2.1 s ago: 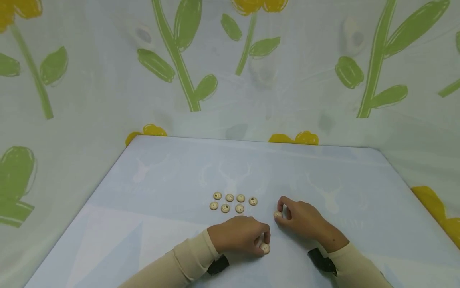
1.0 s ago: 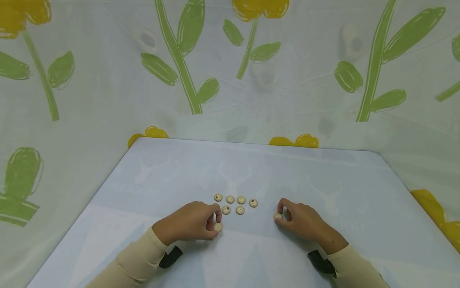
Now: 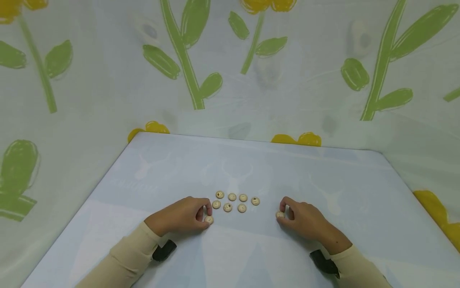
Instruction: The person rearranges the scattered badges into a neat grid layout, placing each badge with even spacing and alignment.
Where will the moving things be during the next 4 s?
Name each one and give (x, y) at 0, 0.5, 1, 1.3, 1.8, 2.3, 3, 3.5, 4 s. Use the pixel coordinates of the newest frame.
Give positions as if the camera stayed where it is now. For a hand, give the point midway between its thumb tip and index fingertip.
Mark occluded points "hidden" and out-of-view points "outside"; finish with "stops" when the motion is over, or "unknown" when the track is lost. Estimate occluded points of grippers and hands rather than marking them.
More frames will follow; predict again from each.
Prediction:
round cream badge: (280, 215) (276, 218) (256, 225) (245, 226) (231, 224) (224, 222) stops
right hand: (279, 216) (273, 219) (254, 227) (242, 228) (228, 226) (221, 224) (224, 222) (242, 208) (253, 202)

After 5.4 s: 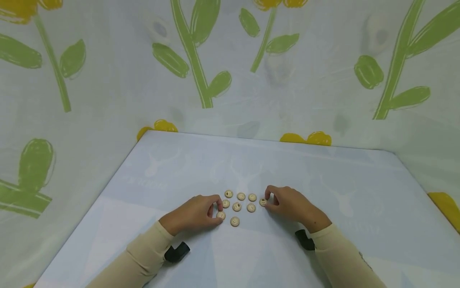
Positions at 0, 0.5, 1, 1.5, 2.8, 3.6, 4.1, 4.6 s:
round cream badge with dark mark: (264, 202) (263, 203) (263, 205) (262, 206) (263, 210) (271, 219) (273, 228) (269, 231)
right hand: (265, 205) (263, 206) (262, 208) (261, 207) (262, 213) (270, 221) (272, 231) (269, 235)

